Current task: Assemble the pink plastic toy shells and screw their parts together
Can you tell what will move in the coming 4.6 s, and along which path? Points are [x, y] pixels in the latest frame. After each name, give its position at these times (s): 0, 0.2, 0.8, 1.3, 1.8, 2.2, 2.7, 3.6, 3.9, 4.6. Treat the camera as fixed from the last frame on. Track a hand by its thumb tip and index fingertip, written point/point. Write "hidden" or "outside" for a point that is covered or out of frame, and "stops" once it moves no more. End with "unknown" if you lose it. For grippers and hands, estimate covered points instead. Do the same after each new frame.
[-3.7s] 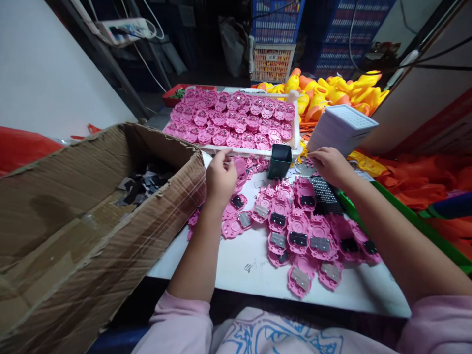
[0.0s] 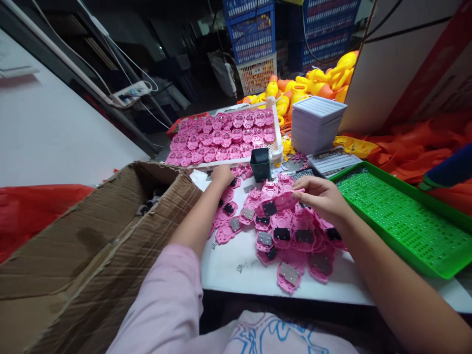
pink toy shell with black plate: [278, 204] [277, 203] [275, 213] [272, 218] [271, 216] [271, 217] [265, 221] [258, 221] [257, 224] [256, 217]
left hand: [239, 167]/[235, 166] [242, 160]/[241, 167] [272, 201]/[269, 202] [270, 206]/[270, 208] [270, 207]/[269, 193] [272, 209]/[269, 194] [261, 204]/[266, 210] [257, 198]/[262, 212] [254, 198]/[258, 215] [250, 197]/[256, 204]
right hand: [292, 195]/[296, 195] [290, 195]/[293, 195] [283, 196]/[288, 195] [276, 215]/[271, 210] [282, 208]/[275, 203] [282, 210]/[271, 204] [274, 221]/[268, 215] [282, 221]/[277, 216] [280, 222]/[273, 215] [273, 226]/[268, 218]

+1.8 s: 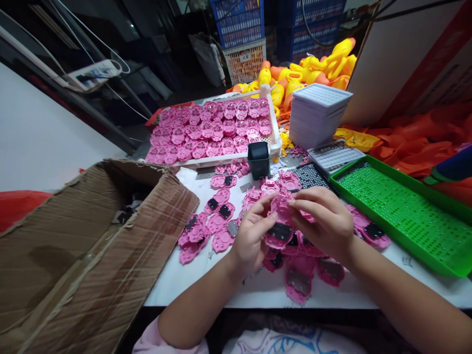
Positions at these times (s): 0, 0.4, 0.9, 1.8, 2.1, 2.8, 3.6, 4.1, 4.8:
pink toy shell with black plate: [280, 222] [279, 223] [272, 228] [266, 230] [266, 234] [264, 225] [257, 217] [252, 211] [267, 215]
left hand: [280, 214]/[276, 196] [283, 216]/[275, 196] [268, 209]/[273, 215] [266, 204]/[269, 218] [262, 205]/[265, 222] [258, 204]/[263, 209] [251, 199]/[253, 199] [243, 190]/[247, 189] [267, 204]/[261, 198]
right hand: [293, 213]/[287, 209] [292, 214]/[281, 209] [283, 228]/[277, 222] [297, 231]/[293, 226] [294, 231]/[288, 225] [284, 235]/[280, 227] [282, 230]/[280, 220] [302, 200]/[300, 199] [294, 209]/[293, 210]

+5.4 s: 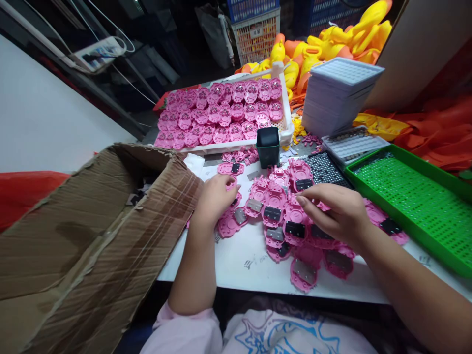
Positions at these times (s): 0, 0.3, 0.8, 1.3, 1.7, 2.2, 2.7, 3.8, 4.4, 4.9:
pink toy shell with black plate: [233, 201] [230, 201] [230, 196] [233, 196] [231, 191] [231, 182] [274, 192] [284, 203] [300, 197] [310, 187]
left hand: [238, 183]/[236, 181] [236, 205]/[230, 196] [233, 201]/[228, 194] [235, 200]/[232, 193] [233, 197]/[233, 185] [234, 174]/[230, 167] [271, 189]/[261, 180] [287, 214]/[274, 201] [266, 207]/[268, 186] [244, 225]/[236, 208]
right hand: [302, 200]/[300, 205] [306, 194]/[304, 200] [318, 138]/[317, 140] [302, 149]/[306, 143] [297, 148]/[301, 144] [296, 189]/[298, 187] [308, 190]/[302, 189] [310, 195]/[306, 197] [304, 201]/[304, 192] [320, 185]/[320, 181]

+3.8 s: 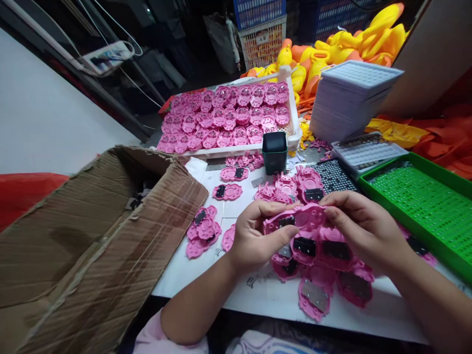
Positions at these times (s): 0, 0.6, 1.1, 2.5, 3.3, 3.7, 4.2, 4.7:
pink toy shell with black plate: [295, 219] [314, 212] [325, 202] [339, 193] [321, 237] [314, 233] [315, 235] [319, 239]
left hand: [298, 232]/[284, 217] [275, 226]/[277, 199] [247, 237]/[239, 217] [271, 169]/[264, 163] [319, 222]/[299, 204] [315, 219]/[294, 193] [306, 208]/[297, 198] [304, 211]/[304, 213]
right hand: [323, 210]/[318, 211] [318, 216]/[316, 206] [337, 200]/[336, 194] [341, 189]/[337, 192] [319, 222]/[306, 206] [325, 218]/[320, 207] [319, 218]/[316, 216] [319, 220]/[316, 220]

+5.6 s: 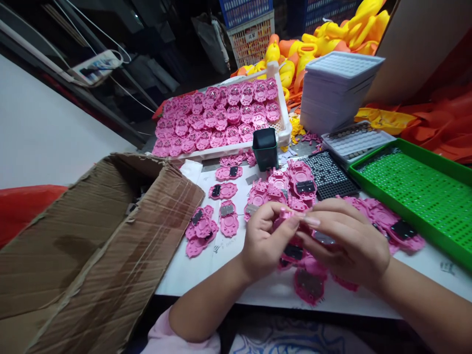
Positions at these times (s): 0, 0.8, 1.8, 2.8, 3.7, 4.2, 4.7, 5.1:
pink toy shell with black plate: [292, 239] [287, 259] [263, 215] [304, 186] [299, 201] stops
pink toy shell with gray plate: [229, 217] [229, 217] [229, 217] [229, 217] [227, 227] [214, 196] [200, 194] [195, 196]
left hand: [296, 218]/[292, 218] [285, 232]/[290, 235] [264, 185]/[269, 187] [243, 196]/[242, 191] [235, 219]/[230, 205] [233, 193]/[228, 176] [231, 188]/[224, 164] [236, 187]/[223, 177]
right hand: [303, 234]/[302, 224] [317, 249]/[304, 243] [321, 220]/[323, 200] [305, 208]/[301, 184] [310, 185]/[308, 178] [314, 150]/[315, 150] [307, 155]/[313, 152] [295, 156]/[288, 150]

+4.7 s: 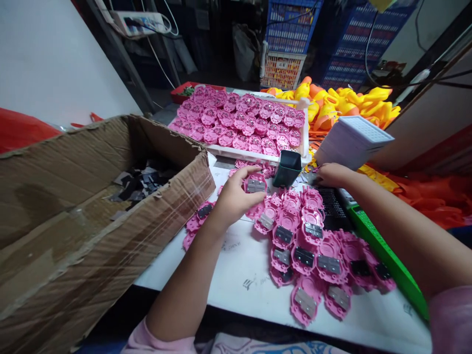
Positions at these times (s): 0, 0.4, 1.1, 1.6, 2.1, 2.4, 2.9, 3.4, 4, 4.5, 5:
pink toy shell with gray plate: [254, 192] [296, 200] [376, 233] [344, 231] [340, 233] [371, 237] [429, 225] outside outside [369, 262] [366, 262]
left hand: [264, 193]/[261, 169] [287, 196]/[269, 183] [319, 223]/[292, 202] [315, 228]/[300, 209] [315, 236]/[304, 215] [316, 227]/[302, 205] [269, 165]/[264, 166] [259, 172]/[259, 172] [336, 224]/[337, 216] [323, 230]/[312, 214] [329, 233]/[329, 237]
right hand: [317, 184]/[321, 184] [333, 186]/[325, 179] [339, 223]/[338, 218] [330, 224]/[328, 219] [328, 230]/[322, 231] [334, 240]/[327, 231] [358, 211]/[351, 205] [361, 212]/[350, 206] [345, 225]/[336, 231] [321, 237]/[317, 247] [322, 245]/[328, 233]

